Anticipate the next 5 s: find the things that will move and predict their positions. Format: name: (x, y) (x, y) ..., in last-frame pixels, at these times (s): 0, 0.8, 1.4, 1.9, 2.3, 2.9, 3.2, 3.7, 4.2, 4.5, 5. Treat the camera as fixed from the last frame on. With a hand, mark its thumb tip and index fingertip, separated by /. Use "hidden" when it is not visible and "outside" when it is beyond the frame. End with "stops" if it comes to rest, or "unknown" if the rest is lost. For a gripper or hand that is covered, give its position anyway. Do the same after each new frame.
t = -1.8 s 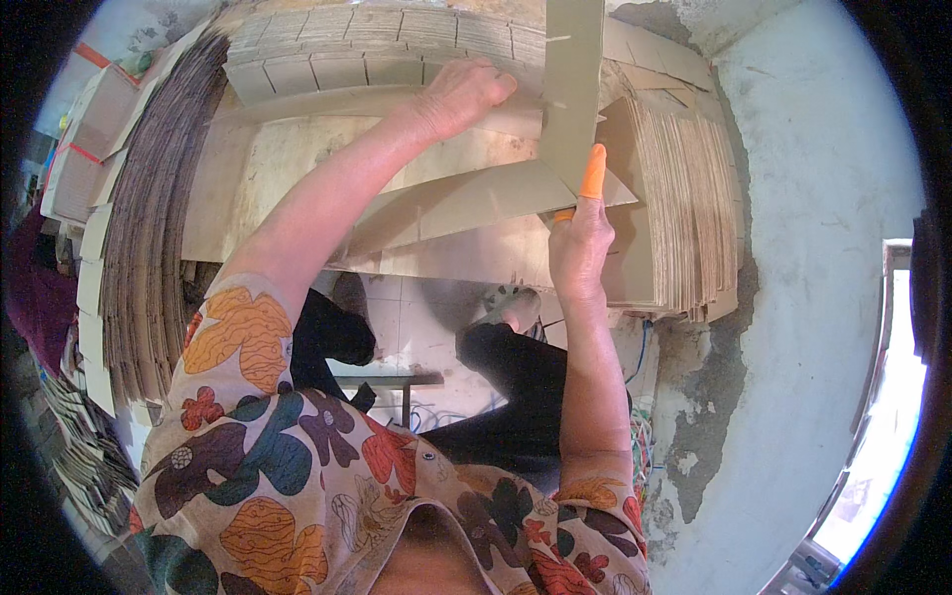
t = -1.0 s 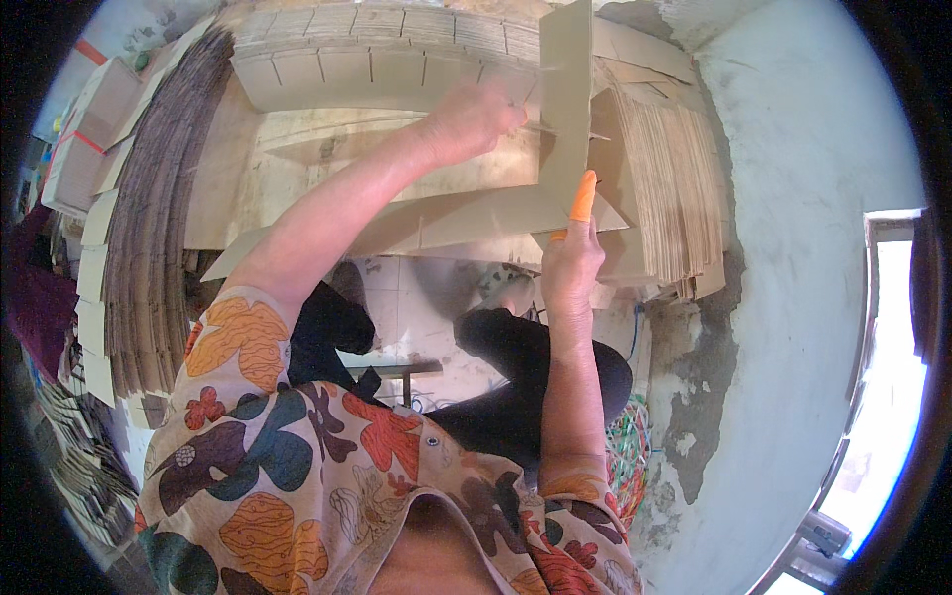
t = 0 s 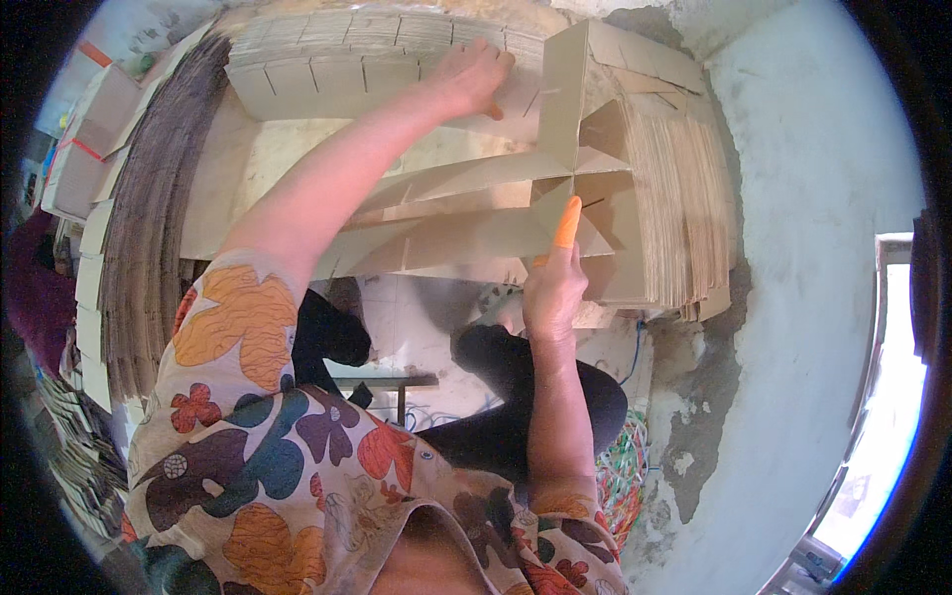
short slotted cardboard strip: (559, 146) (557, 145) (563, 168) (502, 188) (512, 231) stops
long slotted cardboard strip: (414, 242) (410, 244) (402, 261) (374, 251) (370, 252) (360, 250) (337, 252) (319, 256) (339, 258) stops
long slotted cardboard strip: (424, 181) (418, 188) (394, 202) (363, 209) (310, 221) stops
long slotted cardboard strip: (372, 85) (367, 92) (360, 113) (344, 153) (312, 176) (312, 176) (312, 176) (312, 176) (298, 158) (311, 159) (312, 150)
short slotted cardboard strip: hidden hidden hidden hidden (603, 177) (623, 176) (562, 149) (508, 171) (494, 176) (487, 190) (467, 185)
left hand: (498, 104)/(500, 65) (493, 90)/(497, 83) (522, 103)/(518, 95) (451, 142)/(441, 128) (369, 210)/(359, 176) (385, 231)/(372, 199) (394, 245)/(380, 229) (407, 251)/(392, 241) (387, 132)/(386, 118) (390, 132)/(390, 126) (391, 124)/(389, 120)
right hand: (551, 264)/(573, 205) (545, 266)/(576, 208) (565, 274)/(581, 211) (551, 255)/(540, 218) (634, 234)/(658, 219) (662, 227)/(676, 220) (624, 221)/(632, 201) (561, 228)/(571, 199) (551, 227)/(563, 223) (538, 241)/(542, 198) (511, 225)/(509, 199)

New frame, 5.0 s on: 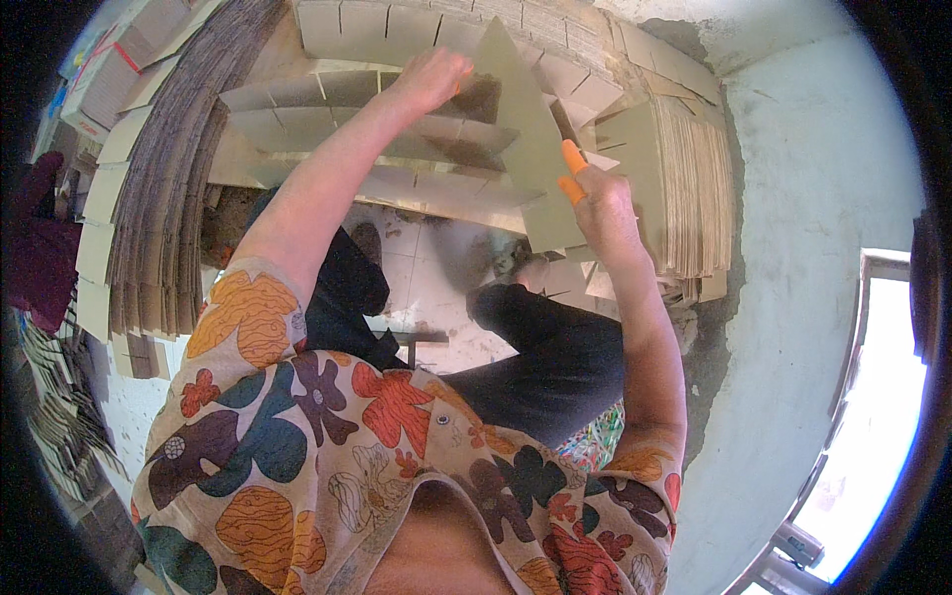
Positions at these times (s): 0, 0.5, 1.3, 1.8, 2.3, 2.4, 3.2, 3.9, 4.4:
long slotted cardboard strip: (402, 187) (402, 187) (401, 180) (424, 188) (418, 195) (418, 198) (413, 183) stops
long slotted cardboard strip: (379, 89) (380, 88) (406, 87) stops
short slotted cardboard strip: (530, 141) (527, 140) (524, 165) stops
short slotted cardboard strip: hidden hidden (631, 145) (647, 177) (673, 157) (717, 147) (519, 118) (526, 116) (503, 120)
left hand: (452, 81)/(451, 77) (457, 85)/(452, 77) (494, 190)/(485, 170) (451, 180)/(438, 153) (446, 186)/(432, 154) (444, 189)/(432, 157) (436, 177)/(432, 177) (441, 178)/(441, 174) (447, 182)/(446, 176)
right hand: (565, 181)/(567, 158) (559, 191)/(564, 150) (612, 179)/(619, 172) (667, 203)/(685, 198) (695, 187)/(695, 191) (720, 181)/(722, 182) (554, 134)/(570, 91) (556, 121)/(567, 78) (536, 144)/(548, 121)

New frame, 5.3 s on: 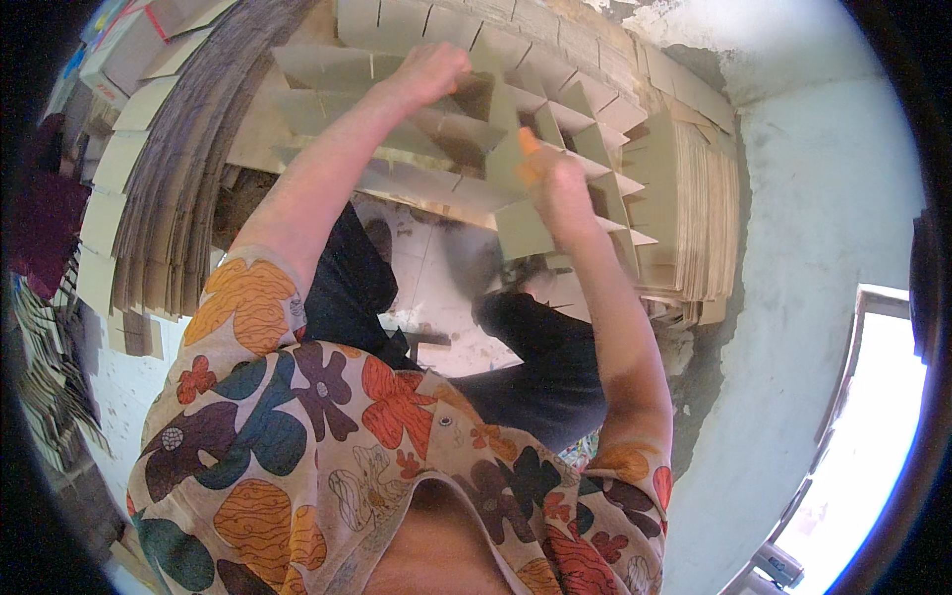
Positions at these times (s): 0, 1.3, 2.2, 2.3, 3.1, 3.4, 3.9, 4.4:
long slotted cardboard strip: (443, 187) (447, 186) (447, 185) (447, 184) (451, 184) (450, 180) (446, 181) (430, 173)
short slotted cardboard strip: (652, 186) (690, 130) (469, 121) (469, 121) (457, 143) stops
short slotted cardboard strip: hidden hidden hidden hidden hidden (654, 184) (679, 186) (593, 115)
left hand: (449, 81)/(450, 74) (427, 187)/(430, 149) (435, 172)/(435, 171) (436, 171)/(436, 170) (438, 184)/(443, 156) (427, 186)/(434, 149) (419, 182)/(422, 141) (389, 173)/(384, 128)
right hand: (522, 168)/(530, 165) (692, 198)/(719, 179) (506, 162)/(506, 140) (504, 164)/(504, 147) (614, 188)/(626, 169) (664, 238)/(683, 223) (685, 222)/(694, 232) (652, 162)/(650, 153)

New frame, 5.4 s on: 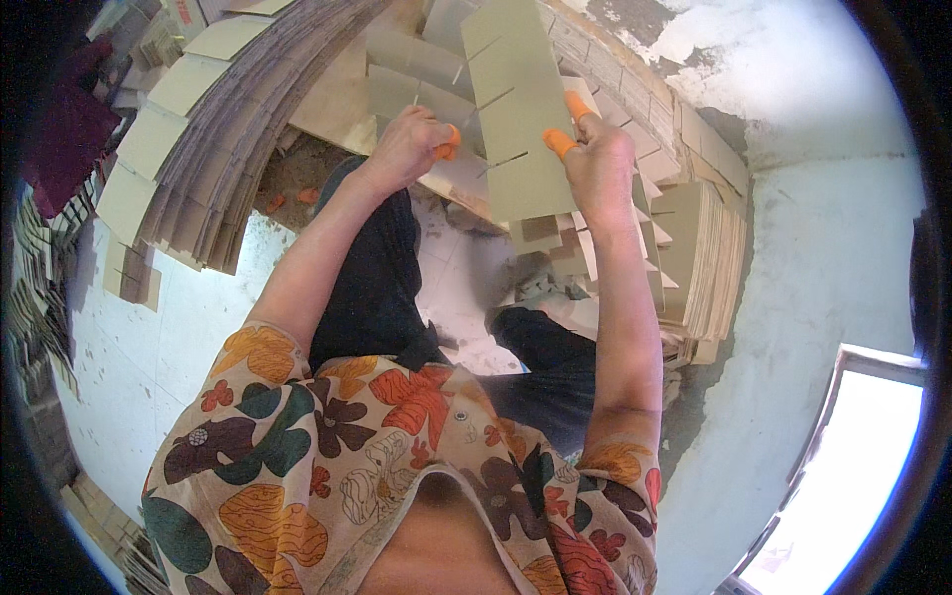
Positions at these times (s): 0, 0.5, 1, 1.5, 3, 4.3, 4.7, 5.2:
short slotted cardboard strip: (521, 107) (488, 130) (481, 136) (481, 136) hidden hidden hidden hidden
short slotted cardboard strip: (602, 154) (602, 154) (586, 175) (612, 118) (405, 95) hidden hidden hidden
left hand: (449, 153)/(448, 145) (455, 152)/(454, 143) (452, 154)/(454, 145) (437, 152)/(440, 123) (413, 132)/(414, 117) (222, 39)/(234, 20) (226, 47)/(234, 17) (388, 60)/(385, 40)
right hand: (547, 138)/(568, 97) (502, 153)/(504, 144) (595, 187)/(630, 166) (643, 135)/(666, 116) (435, 107)/(445, 108) (664, 252)/(677, 229) (677, 281)/(697, 278) (683, 282)/(695, 278)

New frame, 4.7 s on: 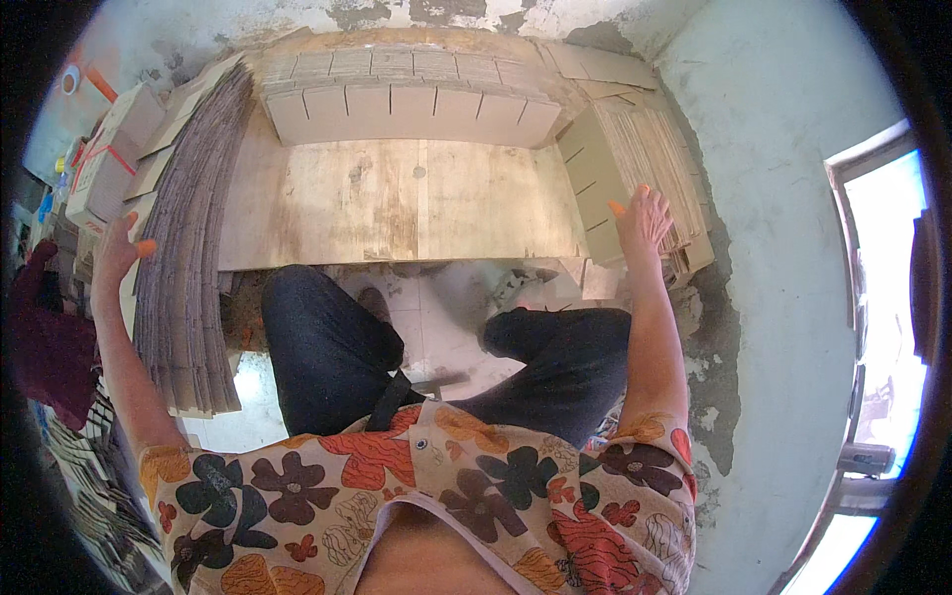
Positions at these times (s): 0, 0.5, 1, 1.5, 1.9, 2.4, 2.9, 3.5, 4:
short slotted cardboard strip: (595, 178) (600, 185) (615, 100) (595, 95) (585, 96) (577, 101) (556, 108) (549, 104) (547, 105)
long slotted cardboard strip: (414, 113) (414, 113) (414, 113) (419, 103) (415, 114) (413, 123) (437, 144) (474, 163) (468, 172)
left hand: (140, 240)/(133, 213) (249, 187)/(240, 172) (457, 124)/(451, 96) (488, 103)/(493, 96) (491, 114)/(490, 112) (481, 126)/(488, 124) (507, 143)/(513, 144) (481, 105)/(485, 90) (490, 105)/(494, 103)
right hand: (623, 207)/(641, 193) (633, 204)/(641, 194) (625, 152)/(642, 134) (598, 142)/(619, 124) (590, 141)/(611, 120) (583, 142)/(605, 121) (562, 158)/(582, 123) (559, 182)/(578, 134) (560, 187)/(575, 135)

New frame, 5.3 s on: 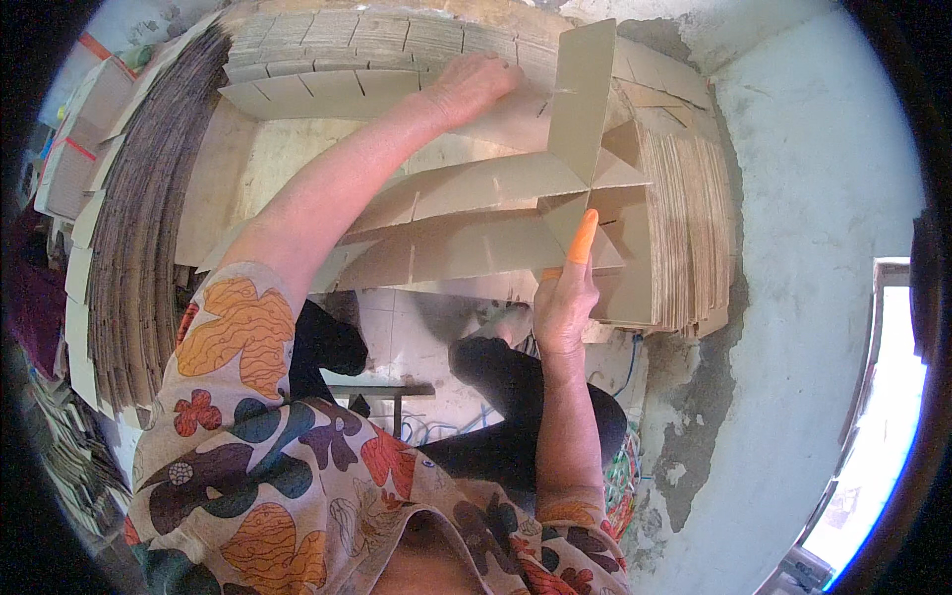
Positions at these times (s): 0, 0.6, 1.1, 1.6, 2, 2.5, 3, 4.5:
short slotted cardboard strip: (576, 141) (570, 154) (562, 190) (537, 209) (538, 220) (547, 222) (547, 222) hidden
long slotted cardboard strip: (424, 250) (410, 269) (395, 292) (388, 289) (383, 275) (377, 267) stops
long slotted cardboard strip: (431, 190) (417, 202) (402, 228) (390, 237) (389, 218) (362, 226) stops
long slotted cardboard strip: (372, 94) (368, 99) (381, 140) (373, 156) stops
short slotted cardboard strip: hidden hidden hidden hidden (613, 202) (613, 202) (615, 202) (651, 197)
left hand: (498, 88)/(503, 87) (504, 88)/(513, 83) (513, 132)/(505, 125) (488, 148)/(483, 139) (438, 130)/(435, 104) (345, 240)/(336, 212) (364, 259)/(356, 237) (397, 257)/(396, 237)
right hand: (562, 269)/(594, 216) (570, 285)/(593, 223) (553, 308)/(567, 261) (565, 293)/(564, 237) (573, 277)/(579, 240) (627, 264)/(646, 249) (639, 257)/(653, 239) (690, 239)/(693, 232)

